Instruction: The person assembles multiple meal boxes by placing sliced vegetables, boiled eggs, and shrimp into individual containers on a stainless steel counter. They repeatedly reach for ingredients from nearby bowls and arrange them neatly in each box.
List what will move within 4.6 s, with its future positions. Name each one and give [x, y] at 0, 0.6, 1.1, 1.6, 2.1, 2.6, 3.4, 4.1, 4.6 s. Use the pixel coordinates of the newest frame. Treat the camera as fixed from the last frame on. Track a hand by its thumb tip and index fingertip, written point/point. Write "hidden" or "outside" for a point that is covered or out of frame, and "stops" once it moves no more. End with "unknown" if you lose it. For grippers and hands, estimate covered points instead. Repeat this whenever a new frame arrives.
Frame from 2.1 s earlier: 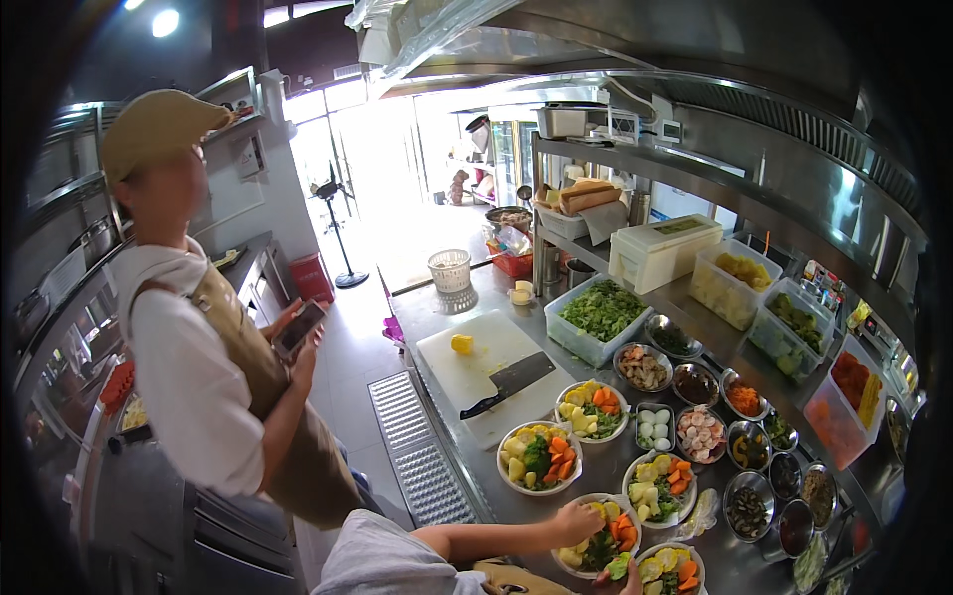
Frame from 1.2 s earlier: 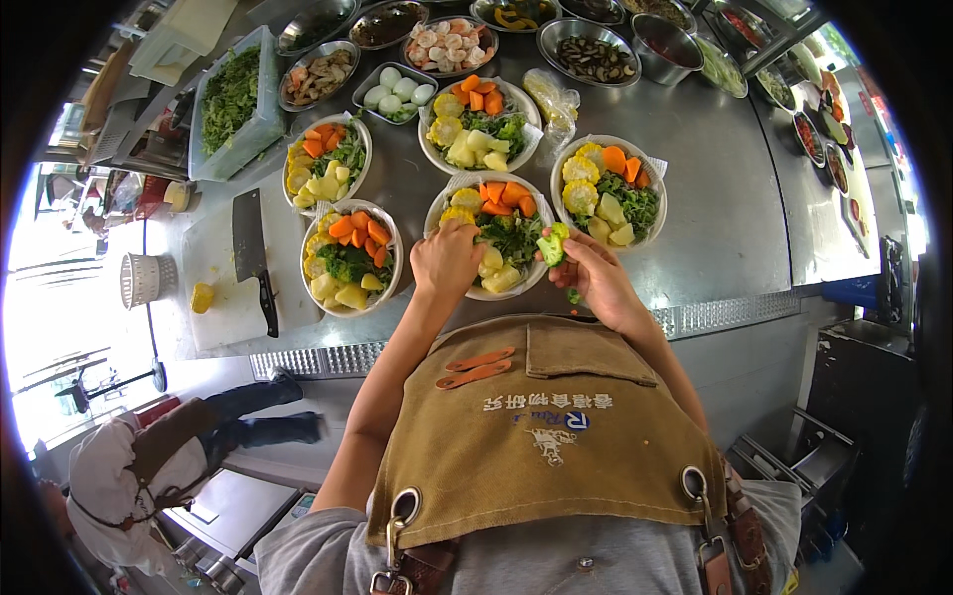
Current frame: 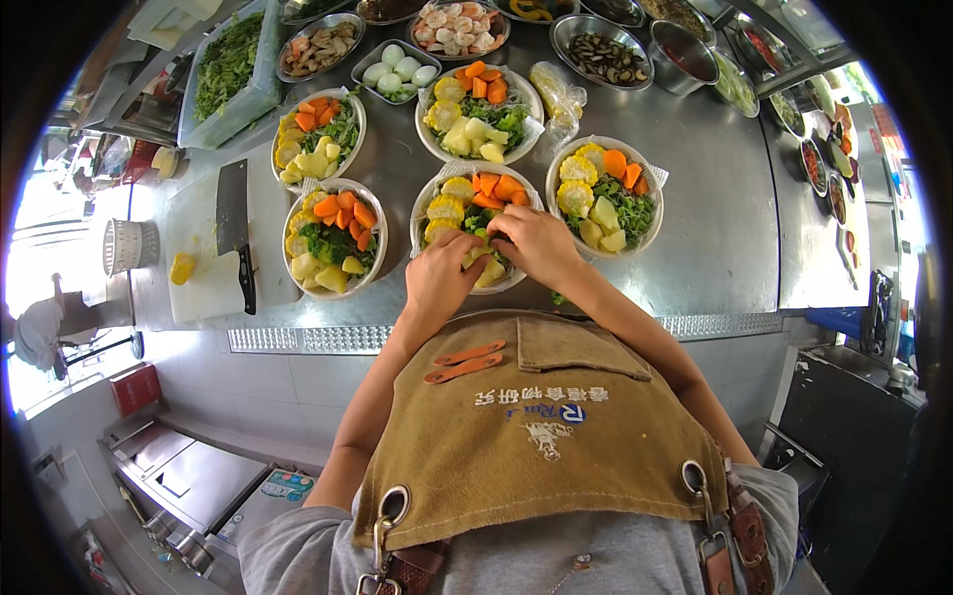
small dark broccoli floret: [560, 297] [559, 291] [554, 284] [509, 222] [594, 120] hidden hidden hidden hidden
left hand: [484, 259]/[478, 247] [488, 248]/[481, 237] [481, 245]/[477, 233] [473, 232]/[464, 211] [410, 286]/[390, 268] [410, 289]/[391, 273] [403, 283]/[392, 267] [423, 300]/[424, 287] [435, 313]/[438, 289]
right hand: [500, 244]/[496, 232] [569, 287]/[567, 265] [551, 298]/[549, 270] [496, 236]/[495, 209] [579, 131]/[578, 104] unknown

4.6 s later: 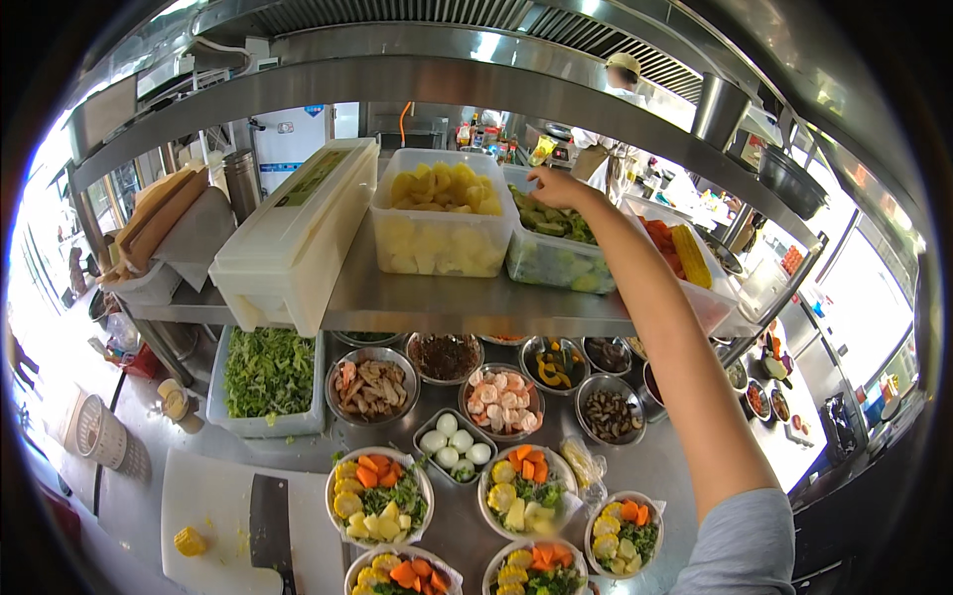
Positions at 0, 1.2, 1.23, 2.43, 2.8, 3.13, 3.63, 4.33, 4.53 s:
bunch of cucumber slices: hidden [517, 194] [516, 192] [532, 170] [616, 405] [587, 549] [566, 561] [564, 578] [566, 575]
right hand: [527, 197]/[527, 177] [519, 204]/[510, 186] [518, 200]/[513, 184] [529, 178]/[533, 164] [623, 414]/[622, 389] [586, 556]/[585, 539] [570, 561]/[573, 547] [566, 577]/[573, 565] [571, 573]/[577, 562]

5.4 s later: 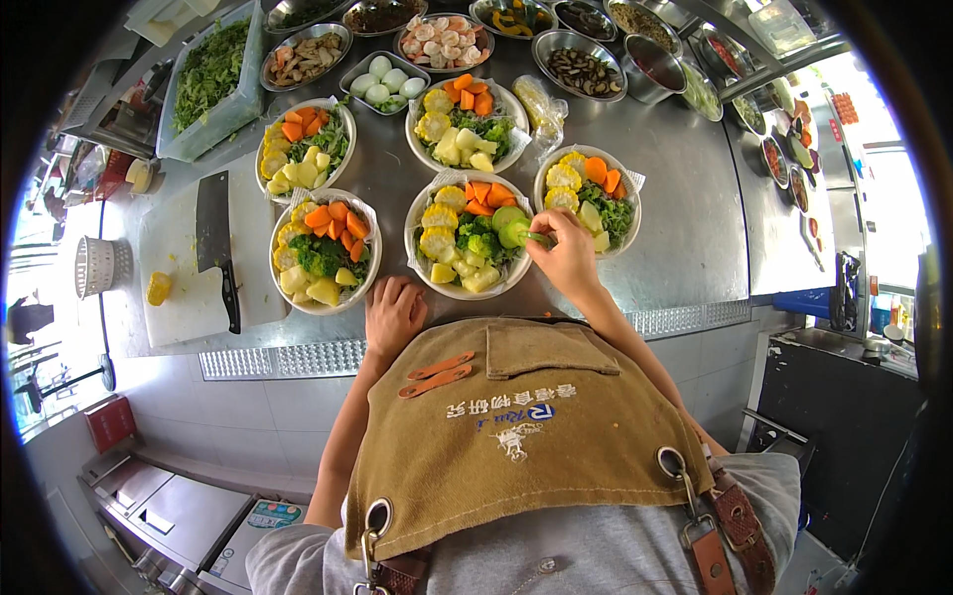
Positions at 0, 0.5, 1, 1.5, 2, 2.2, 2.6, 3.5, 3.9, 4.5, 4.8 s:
bunch of cucumber slices: [515, 234] [505, 252] [504, 253] [508, 245] stops
bunch of cucumber slices: hidden hidden hidden hidden hidden hidden hidden hidden hidden [674, 203] [626, 230]
left hand: [418, 300]/[417, 293] [419, 300]/[418, 294] [413, 301]/[413, 293] [412, 300]/[411, 293] [419, 305]/[412, 298] [422, 308]/[416, 300] [437, 327]/[433, 310] [437, 336]/[449, 315] [434, 332]/[439, 309] [409, 301]/[408, 293] [406, 298]/[405, 292]
right hand: [532, 239]/[536, 231] [516, 257]/[521, 247] [510, 268]/[510, 261] [628, 202]/[626, 193] [634, 111]/[633, 102] outside outside outside unknown

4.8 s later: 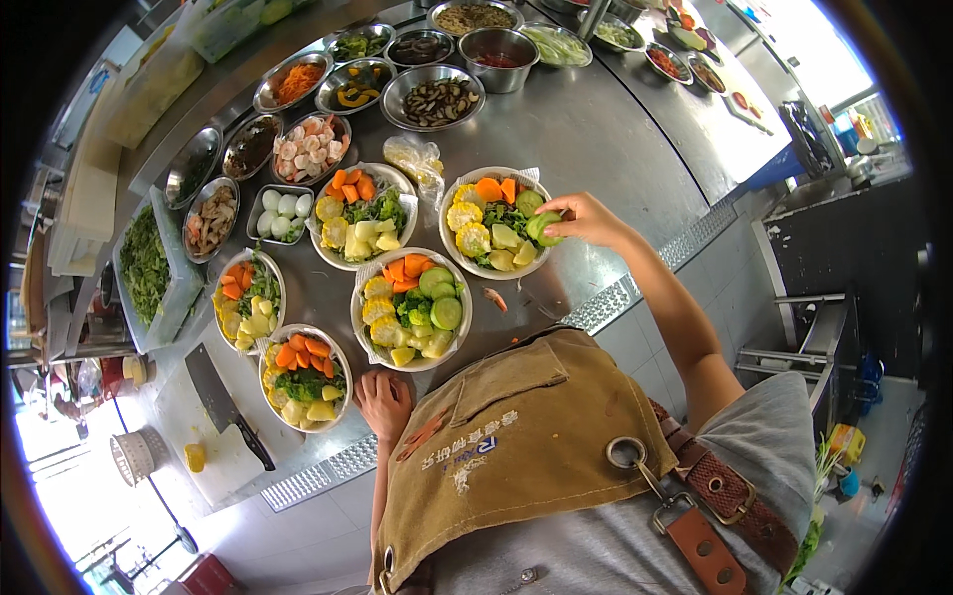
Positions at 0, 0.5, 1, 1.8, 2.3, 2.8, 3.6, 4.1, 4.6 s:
single cucumber slice: hidden hidden hidden hidden hidden [548, 245] [431, 192] [404, 188] [379, 185]
left hand: [393, 381]/[390, 377] [392, 382]/[388, 377] [393, 381]/[389, 377] [394, 381]/[390, 378] [394, 380]/[390, 377] [393, 380]/[390, 377] [401, 381]/[395, 376] [416, 383]/[405, 376] [425, 385]/[413, 378]
right hand: [545, 228]/[537, 210] [546, 226]/[542, 209] [548, 242]/[548, 225] [551, 239]/[546, 224] [552, 238]/[549, 227] [555, 240]/[552, 232] [438, 188]/[438, 179] [386, 176]/[378, 172] outside

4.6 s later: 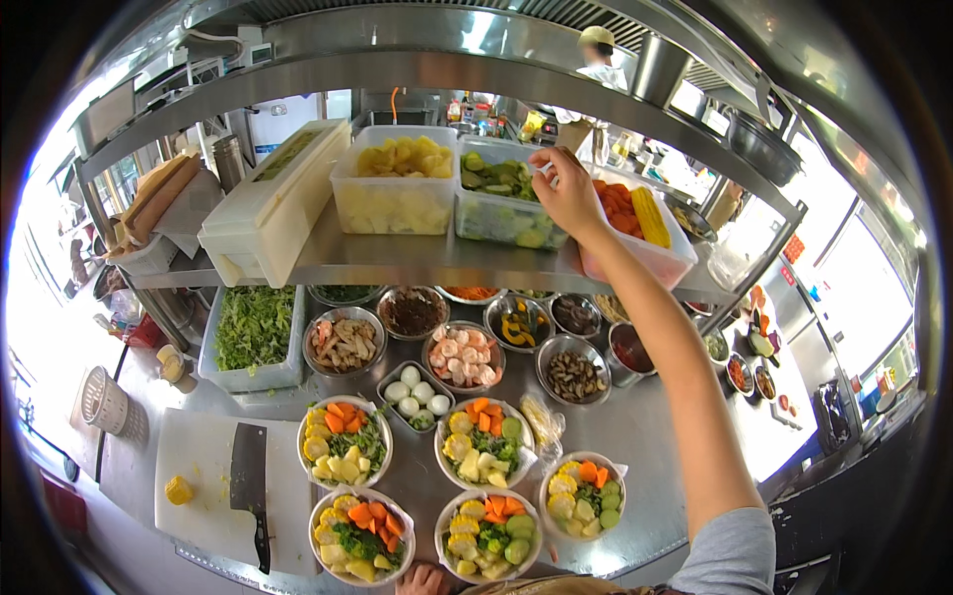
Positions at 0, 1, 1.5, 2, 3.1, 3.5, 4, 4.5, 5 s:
left hand: [445, 585]/[439, 576] outside/[452, 583] [451, 588]/[442, 579] [444, 583]/[441, 573] [439, 577]/[436, 568] [441, 578]/[436, 569] [448, 584]/[441, 574] outside/[444, 583] outside/[442, 589]
right hand: [534, 179]/[533, 169] [473, 189]/[477, 182] [499, 188]/[502, 183] [502, 145]/[506, 133] [519, 447]/[517, 434] [525, 410]/[521, 401] [500, 177]/[505, 161] [514, 170]/[510, 156] [514, 167]/[517, 154]

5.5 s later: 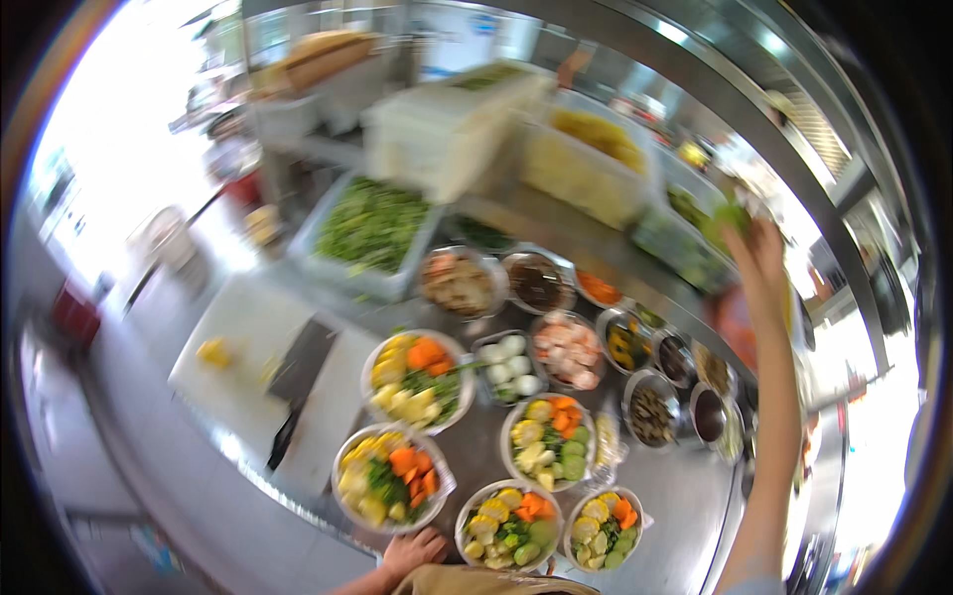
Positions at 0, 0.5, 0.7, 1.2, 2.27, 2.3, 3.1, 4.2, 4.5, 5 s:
bunch of cucumber slices: [727, 223] [514, 559] [492, 559] [538, 558] [524, 564] [521, 565] [535, 575] [486, 479] [436, 380] [438, 384]
single cucumber slice: hidden hidden hidden [453, 455] [453, 371] stops
left hand: [442, 553]/[439, 545] [456, 550]/[459, 546] [463, 567]/[478, 536] [448, 460]/[449, 433] [521, 550]/[533, 538] [521, 553]/[534, 539] [433, 368]/[436, 348] [488, 479]/[495, 465] [437, 376]/[440, 364] [438, 378]/[442, 363]
right hand: [723, 243]/[728, 230] [518, 565]/[526, 545] [499, 567]/[509, 553] [536, 566]/[552, 551] [526, 565]/[537, 549] [525, 566]/[535, 550] [541, 578]/[546, 566] [545, 573]/[546, 561] stops

